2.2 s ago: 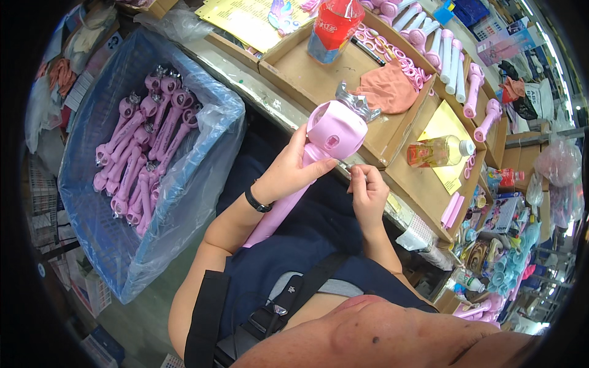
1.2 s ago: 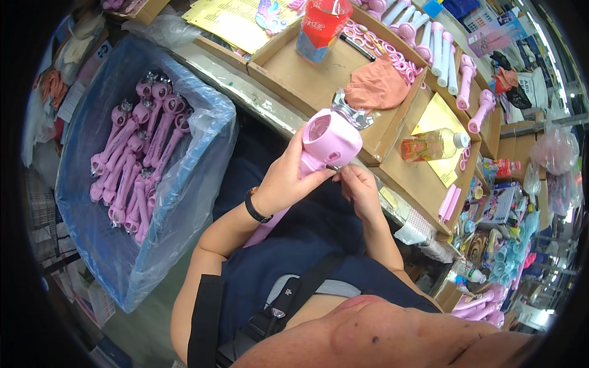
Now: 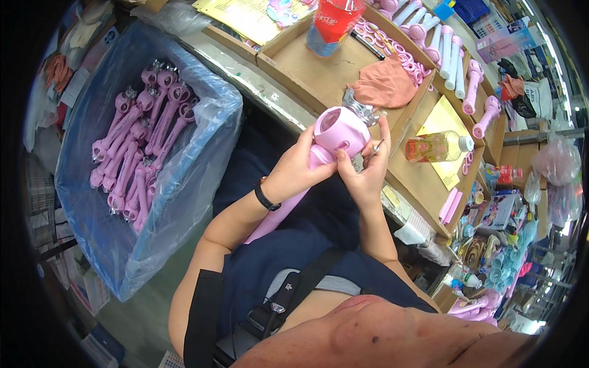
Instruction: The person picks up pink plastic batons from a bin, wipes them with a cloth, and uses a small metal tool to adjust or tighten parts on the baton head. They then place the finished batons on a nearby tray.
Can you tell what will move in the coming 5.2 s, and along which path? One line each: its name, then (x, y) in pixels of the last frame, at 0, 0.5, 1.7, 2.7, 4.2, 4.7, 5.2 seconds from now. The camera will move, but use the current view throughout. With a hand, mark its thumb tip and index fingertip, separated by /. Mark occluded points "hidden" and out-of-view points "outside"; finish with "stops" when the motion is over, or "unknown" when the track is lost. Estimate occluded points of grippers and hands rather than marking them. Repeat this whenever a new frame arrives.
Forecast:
pink baton with silver crown: (311, 166) (293, 159) (304, 105) (311, 130) (287, 130) (291, 136) (286, 144)
small metal tool: (375, 149) (390, 157) (325, 184) (386, 108) (330, 130) (322, 145) (322, 144)
left hand: (338, 165)/(326, 123) (285, 116)/(327, 124) (305, 105)/(317, 87) (321, 147)/(326, 116) (255, 100)/(307, 94) (310, 141)/(294, 88) (306, 145)/(289, 102)
right hand: (340, 153)/(379, 123) (352, 152)/(375, 155) (293, 189)/(318, 180) (363, 103)/(364, 108) (332, 139)/(334, 134) (335, 139)/(326, 151) (329, 149)/(328, 141)

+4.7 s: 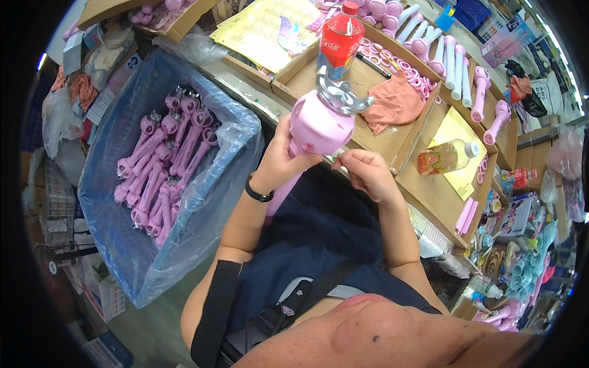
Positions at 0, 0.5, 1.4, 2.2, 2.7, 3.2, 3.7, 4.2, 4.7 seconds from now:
pink baton with silver crown: (304, 155) (300, 163) (311, 168) (303, 138) (299, 145) (290, 142) (299, 144) (299, 150) (297, 169)
small metal tool: (333, 162) (334, 162) hidden (333, 199) (332, 204) (334, 206) (336, 204) (341, 215) (425, 194)
left hand: (321, 158)/(305, 111) (318, 162)/(302, 124) (329, 190)/(308, 129) (311, 137)/(304, 116) (269, 119)/(298, 104) (234, 124)/(285, 95) (281, 107)/(253, 88) (254, 132)/(275, 100) (241, 140)/(297, 123)
right hand: (344, 156)/(337, 167) (341, 166)/(339, 159) (343, 180)/(336, 186) (302, 206)/(324, 197) (303, 213)/(324, 204) (306, 218)/(327, 206) (319, 212)/(333, 199) (321, 223)/(335, 212) (435, 187)/(438, 184)

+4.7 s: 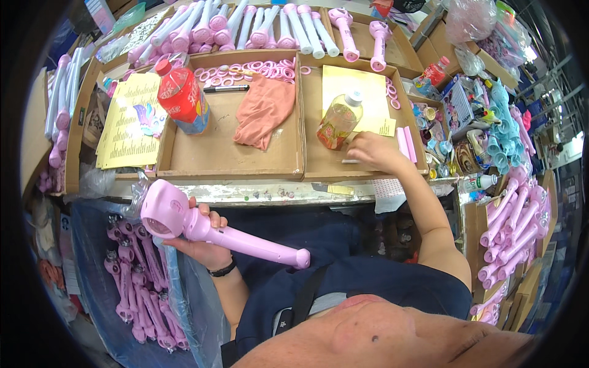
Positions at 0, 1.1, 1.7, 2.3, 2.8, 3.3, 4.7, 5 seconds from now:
pink baton with silver crown: (219, 234) (224, 230) (222, 228) (222, 230) (206, 223) (212, 204) hidden (208, 220)
small clear printed label: hidden (381, 130) (381, 130) (386, 134) (381, 141) (369, 155) (252, 188) (253, 187)
left hand: (163, 245)/(192, 198) (168, 237)/(197, 195) (169, 235)/(199, 196) (168, 237)/(199, 196) (154, 251)/(155, 205) (190, 234)/(174, 199) unknown
right hand: (355, 149)/(357, 143) (388, 136)/(384, 126) (389, 137)/(383, 122) (391, 135)/(389, 131) (409, 128)/(410, 127) (370, 155)/(377, 151) (257, 179)/(263, 176) (258, 179)/(263, 176)

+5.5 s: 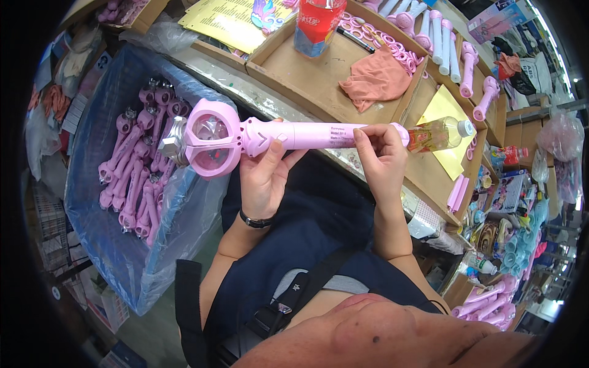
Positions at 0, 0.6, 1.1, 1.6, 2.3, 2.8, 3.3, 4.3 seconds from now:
pink baton with silver crown: (285, 136) (285, 138) (284, 142) (269, 87) (285, 90) (326, 92) (523, 105) (482, 85)
small clear printed label: (342, 136) (342, 138) (340, 143) (318, 139) (307, 147) hidden hidden hidden
blank yellow backing sheet: (445, 120) (445, 120) (445, 120) (445, 120) (445, 120) (445, 120) (445, 120) (449, 131)
left hand: (272, 142)/(268, 118) (273, 147)/(261, 117) (274, 152)/(260, 119) (250, 102)/(251, 67) (293, 105)/(351, 98) (344, 135)/(337, 103) (210, 314)/(258, 83) (443, 149)/(452, 101)
right hand: (357, 132)/(361, 133) (357, 135)/(362, 136) (349, 140)/(370, 123) (330, 168)/(337, 139) (305, 204)/(301, 179) (320, 195)/(329, 165) (507, 132)/(500, 130) (442, 162)/(449, 153)

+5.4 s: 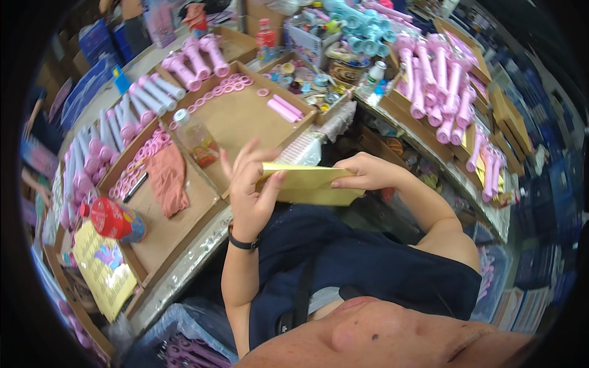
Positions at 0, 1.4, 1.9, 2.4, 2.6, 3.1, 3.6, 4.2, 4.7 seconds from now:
blank yellow backing sheet: (308, 183) (456, 113) (496, 171) (487, 161) (480, 163) stops
yellow sheet of printed labels: (103, 271) (103, 271) (103, 271) (103, 271) (103, 271) (103, 271) (105, 262) (85, 276) (163, 316)
left hand: (279, 172)/(274, 171) (323, 205)/(331, 199) (310, 222)/(312, 216) (303, 224)/(302, 217) (282, 238)/(278, 231) (128, 293)/(109, 292) (104, 293)/(101, 296) (83, 310)/(86, 314) (218, 357)/(212, 358)
right hand: (337, 189)/(332, 176) (445, 113)/(441, 106) (493, 181)/(493, 181) (485, 164)/(485, 164) (453, 135)/(453, 133) (402, 130)/(402, 129) (365, 172)/(364, 174) (288, 222)/(287, 222) (201, 270)/(176, 249)

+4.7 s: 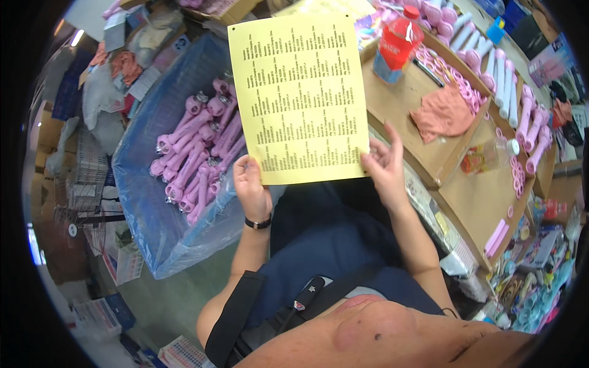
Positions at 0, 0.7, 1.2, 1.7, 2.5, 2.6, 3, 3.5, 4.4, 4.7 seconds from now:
yellow sheet of printed labels: (300, 99) (362, 136) (370, 150) (368, 195) (360, 216) (370, 219) (392, 210) (474, 167) (466, 184) (476, 186)
clear tea bottle with white cap: (488, 156) (488, 156) (488, 156) (488, 156) (488, 156) (488, 156) (488, 156) (538, 215) (529, 194) (511, 187)
left hand: (253, 159)/(249, 149) (313, 170)/(308, 144) (383, 204)/(396, 185) (304, 205)/(298, 186) (310, 213)/(310, 206) (307, 215)/(306, 206) (320, 194)/(324, 182) (468, 110)/(466, 109) (456, 197)/(475, 171) (447, 195)/(455, 183)
right hand: (366, 158)/(385, 128) (400, 179)/(404, 157) (393, 202)/(403, 185) (417, 209)/(429, 203) (382, 235)/(389, 229) (394, 242)/(404, 236) (498, 171)/(513, 164) (526, 214)/(542, 218) (523, 199)/(540, 200) (513, 184)/(529, 186)

